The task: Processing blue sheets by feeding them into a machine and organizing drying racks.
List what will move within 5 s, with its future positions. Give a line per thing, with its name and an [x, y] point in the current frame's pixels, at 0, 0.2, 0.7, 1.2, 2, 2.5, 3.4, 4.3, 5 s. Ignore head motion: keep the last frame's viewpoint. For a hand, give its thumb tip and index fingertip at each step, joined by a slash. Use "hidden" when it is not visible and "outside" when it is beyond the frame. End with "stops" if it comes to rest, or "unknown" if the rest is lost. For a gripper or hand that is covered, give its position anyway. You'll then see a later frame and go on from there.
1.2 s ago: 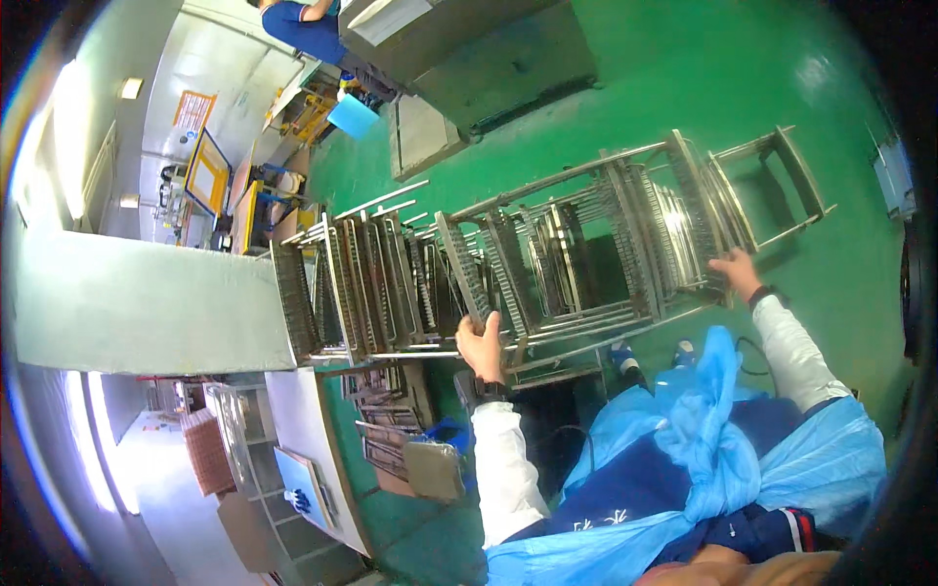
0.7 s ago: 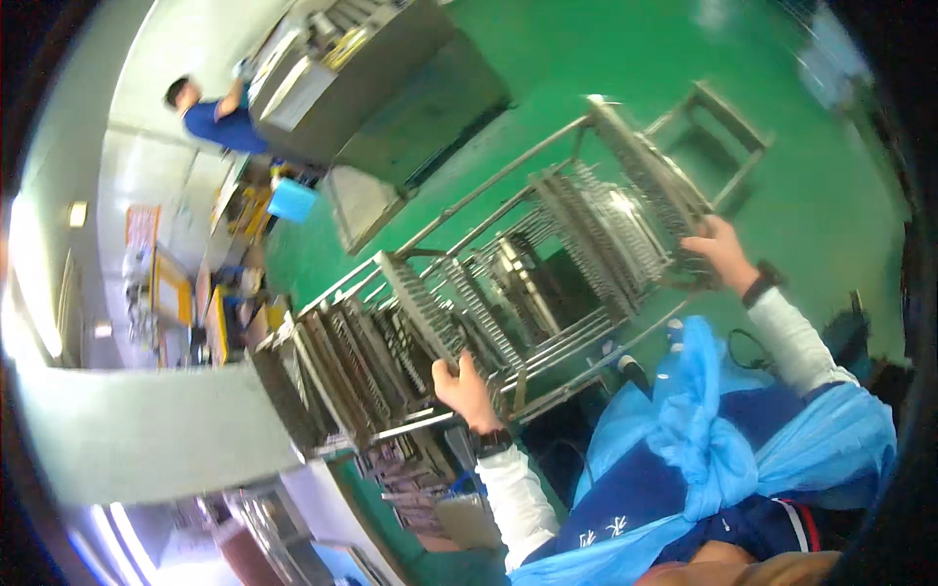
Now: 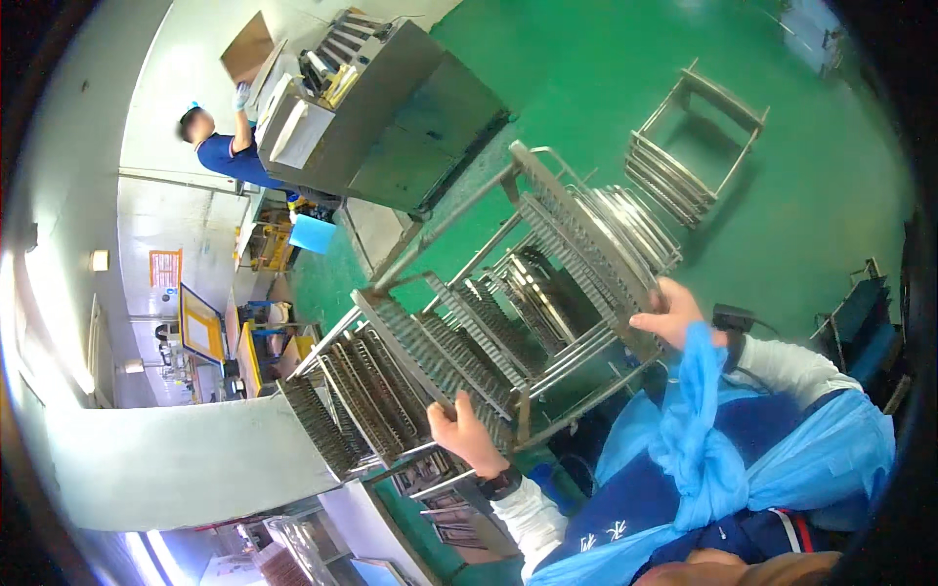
slotted metal drying rack: [509, 297] [511, 317] [528, 300] [532, 300] [539, 296] [544, 300] [539, 299] [539, 299] hidden
left hand: [459, 397]/[458, 407] [474, 401]/[472, 410] [487, 370]/[483, 383] [497, 369]/[493, 374] [503, 363]/[495, 366] [581, 379]/[596, 383] [615, 386]/[618, 393] [724, 479]/[728, 475] [778, 452]/[777, 447]
right hand: [637, 318]/[660, 308] [621, 321]/[643, 308] [619, 302]/[636, 287] [627, 295]/[646, 282] [613, 308]/[629, 290] [622, 302]/[640, 285] [678, 341]/[685, 327] [698, 417]/[691, 409] [667, 552]/[664, 547]

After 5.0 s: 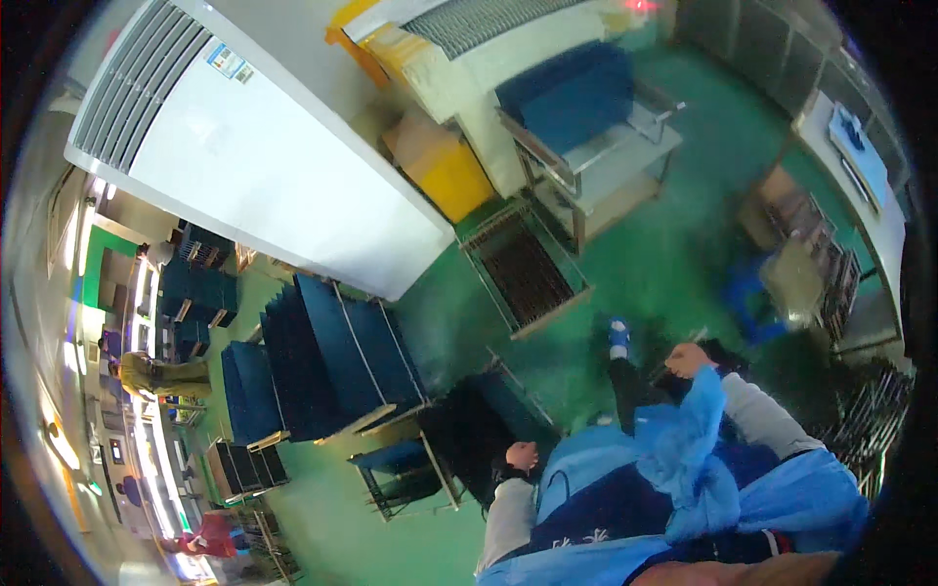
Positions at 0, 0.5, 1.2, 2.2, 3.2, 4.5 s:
blue rectangular sheet: [579, 110] [579, 110] [579, 110] [566, 101] [563, 113] [476, 11]
left hand: [533, 441]/[536, 448] [547, 322]/[551, 326] [528, 321]/[531, 325] [579, 275]/[582, 278] [580, 293]/[584, 298] [579, 259]/[582, 269]
right hand: [669, 362]/[673, 366] [654, 223]/[658, 221] [593, 102]/[574, 79] [586, 95]/[571, 85] [576, 97]/[576, 92] [503, 11]/[509, 13]

